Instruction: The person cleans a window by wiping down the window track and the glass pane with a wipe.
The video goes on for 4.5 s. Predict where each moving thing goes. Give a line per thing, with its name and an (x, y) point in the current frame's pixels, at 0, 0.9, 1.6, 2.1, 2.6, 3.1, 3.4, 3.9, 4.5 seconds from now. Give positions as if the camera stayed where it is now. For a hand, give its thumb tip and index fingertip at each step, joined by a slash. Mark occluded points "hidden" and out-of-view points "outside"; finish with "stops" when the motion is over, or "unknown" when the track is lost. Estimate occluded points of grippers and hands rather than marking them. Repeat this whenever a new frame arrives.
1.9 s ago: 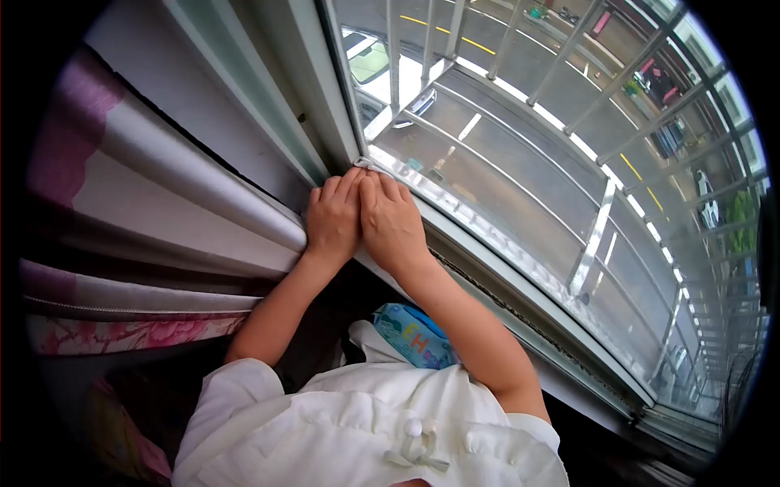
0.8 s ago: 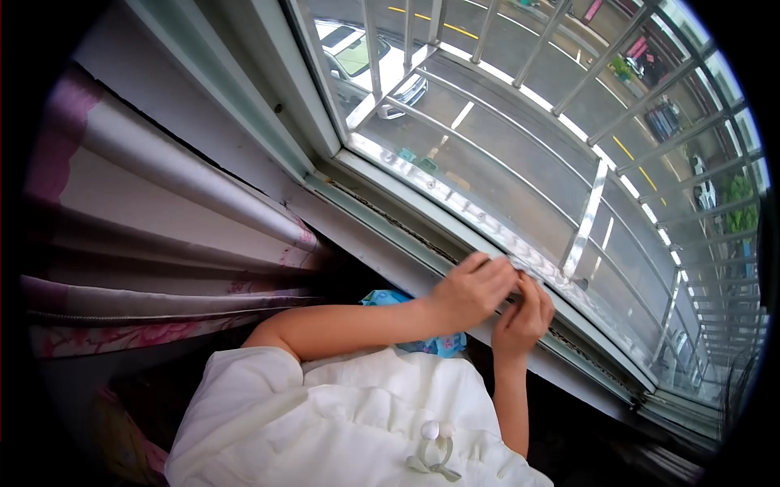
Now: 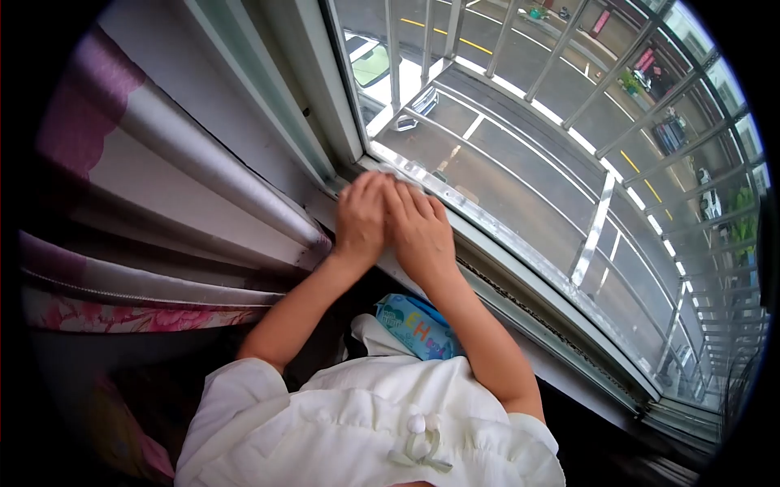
white wet wipe: (389, 172) (536, 277) (558, 295) (564, 301) (508, 265) (519, 262) (494, 244) (539, 281) (550, 290)
left hand: (393, 204)/(391, 177) (504, 301)/(527, 283) (515, 322)/(546, 300) (526, 321)/(550, 304) (494, 282)/(500, 263) (494, 288)/(506, 278) (471, 270)/(491, 253) (508, 313)/(535, 288) (513, 325)/(545, 308)
right hand: (398, 219)/(391, 181) (529, 311)/(534, 287) (549, 322)/(553, 304) (553, 324)/(559, 306) (520, 298)/(526, 273) (512, 300)/(520, 274) (494, 285)/(502, 253) (538, 313)/(540, 296) (546, 322)/(554, 301)

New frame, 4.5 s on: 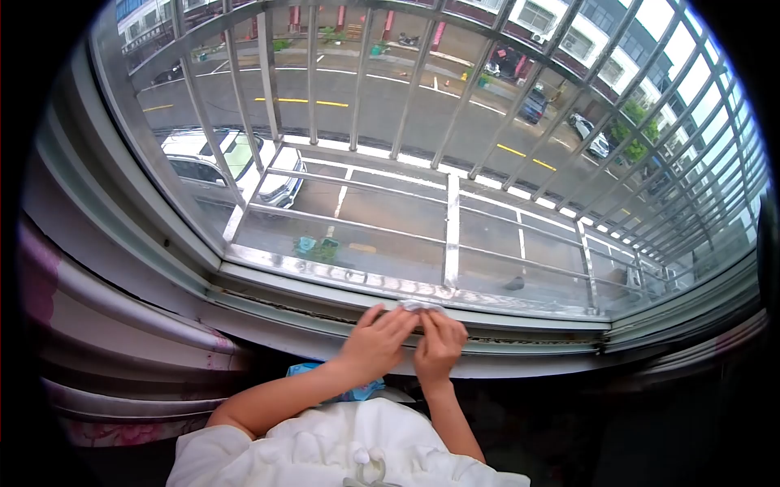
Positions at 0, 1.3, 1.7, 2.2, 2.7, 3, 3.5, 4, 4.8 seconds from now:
white wet wipe: (416, 306) (422, 307) (309, 285) (375, 299) (429, 196) (400, 249) (478, 122) (379, 176) (288, 190)
left hand: (399, 349)/(417, 322) (403, 338)/(416, 317) (307, 308)/(309, 293) (363, 315)/(371, 308) (395, 253)/(414, 218) (383, 298)/(390, 257) (443, 234)/(455, 157) (371, 255)/(365, 197) (321, 260)/(290, 204)
right hand: (428, 332)/(424, 313) (429, 328)/(426, 312) (322, 311)/(319, 291) (385, 316)/(382, 303) (437, 234)/(439, 213) (407, 287)/(400, 259) (435, 210)/(470, 143) (385, 244)/(378, 195) (336, 248)/(304, 204)

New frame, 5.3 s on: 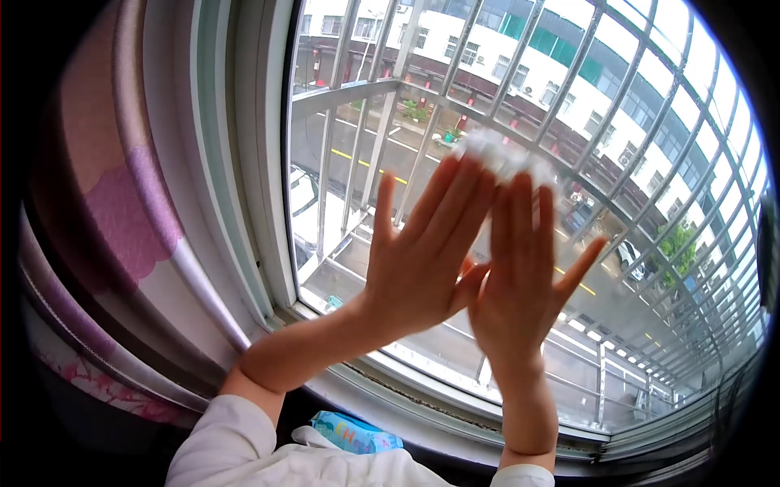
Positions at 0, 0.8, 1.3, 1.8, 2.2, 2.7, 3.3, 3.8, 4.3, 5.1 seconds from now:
white wet wipe: (502, 159) (477, 69) (370, 250) (412, 114) (335, 213) (307, 81) (313, 33) (356, 230) (573, 59) (588, 256)
left hand: (493, 264)/(482, 179) (491, 205)/(472, 95) (403, 324)/(375, 261) (434, 228)/(401, 132) (372, 286)/(336, 225) (327, 164)/(304, 99) (343, 114)/(322, 56) (373, 297)/(355, 242) (581, 197)/(553, 81) (547, 350)/(563, 269)
right hand: (467, 245)/(489, 186) (465, 179)/(471, 105) (406, 316)/(389, 271) (430, 215)/(414, 145) (377, 277)/(350, 228) (337, 164)/(314, 106) (349, 102)/(338, 48) (382, 298)/(364, 247) (521, 159)/(562, 97) (513, 317)/(563, 277)

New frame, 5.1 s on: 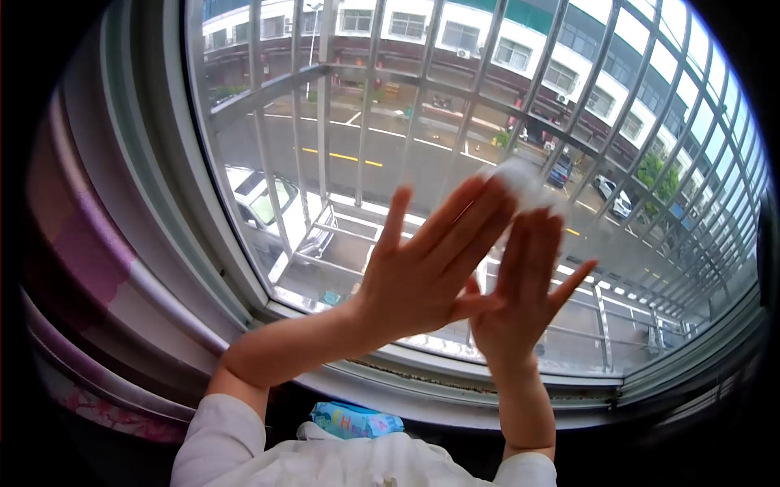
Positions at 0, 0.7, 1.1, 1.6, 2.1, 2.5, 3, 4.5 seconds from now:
white wet wipe: (528, 187) (487, 332) (517, 312) (489, 336) (495, 353) (599, 302) (499, 344) (619, 345)
left hand: (503, 301)/(500, 208) (456, 368)/(475, 331) (491, 366)/(500, 314) (462, 373)/(476, 334) (468, 389)/(481, 352) (560, 358)/(578, 309) (471, 383)/(481, 342) (494, 367)/(507, 330)
right hand: (459, 271)/(505, 217) (450, 359)/(472, 335) (470, 333)/(510, 315) (450, 356)/(477, 335) (453, 368)/(484, 350) (537, 323)/(585, 301) (457, 357)/(490, 340) (596, 349)/(623, 344)

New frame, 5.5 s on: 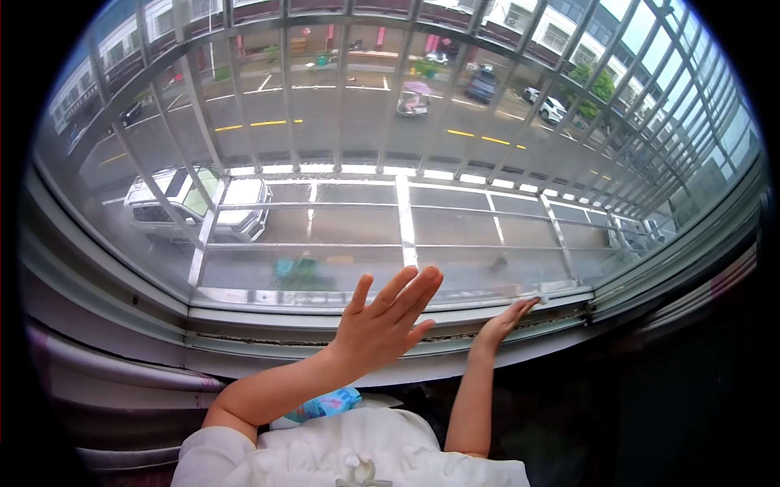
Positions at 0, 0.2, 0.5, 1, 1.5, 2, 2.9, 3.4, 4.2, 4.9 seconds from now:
white wet wipe: (530, 300) (484, 302) (588, 275) (590, 210) (552, 199) (506, 189) (349, 210) outside hidden (642, 14)
left hand: (425, 317)/(435, 277) (426, 318)/(434, 277) (424, 317)/(437, 275) (425, 318)/(441, 276) (426, 316)/(444, 277) (423, 315)/(440, 277) (393, 357)/(420, 333) (528, 214)/(486, 8) unknown
right hand: (522, 302)/(538, 299) (462, 317)/(490, 302) (576, 282)/(594, 274) (521, 262)/(580, 209) unknown

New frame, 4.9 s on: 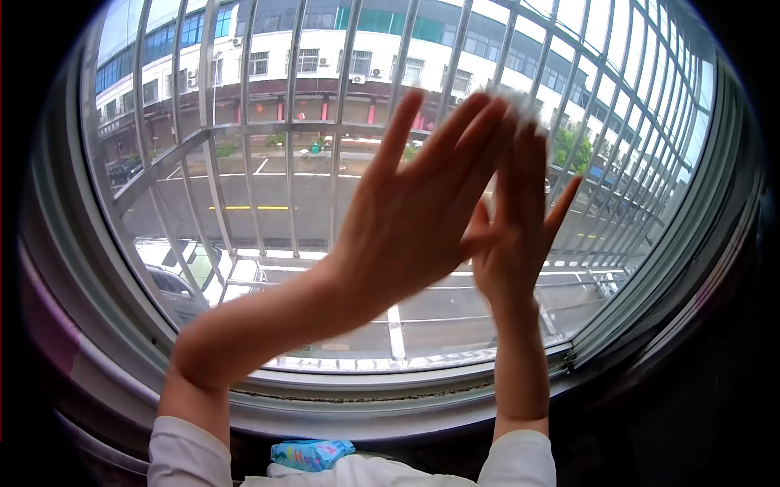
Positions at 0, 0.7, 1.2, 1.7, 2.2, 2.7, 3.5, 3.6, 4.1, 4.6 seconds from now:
white wet wipe: (514, 110) (467, 133) (516, 17) (641, 37) (376, 16) outside (473, 196) (435, 247) (675, 200) (584, 161)
left hand: (514, 237)/(504, 125) (450, 289)/(442, 175) (425, 274)/(429, 176) (421, 276)/(427, 178) (426, 276)/(428, 182) (432, 276)/(428, 186) (422, 277)/(427, 175) (414, 274)/(423, 172) unknown
right hand: (466, 191)/(492, 134) (420, 224)/(448, 151) (467, 99)/(506, 28) (616, 65)/(628, 33) (370, 123)/(347, 30) (357, 37)/outside (429, 267)/(440, 204) (410, 306)/(411, 251) (665, 202)/(671, 195) (543, 211)/(567, 163)

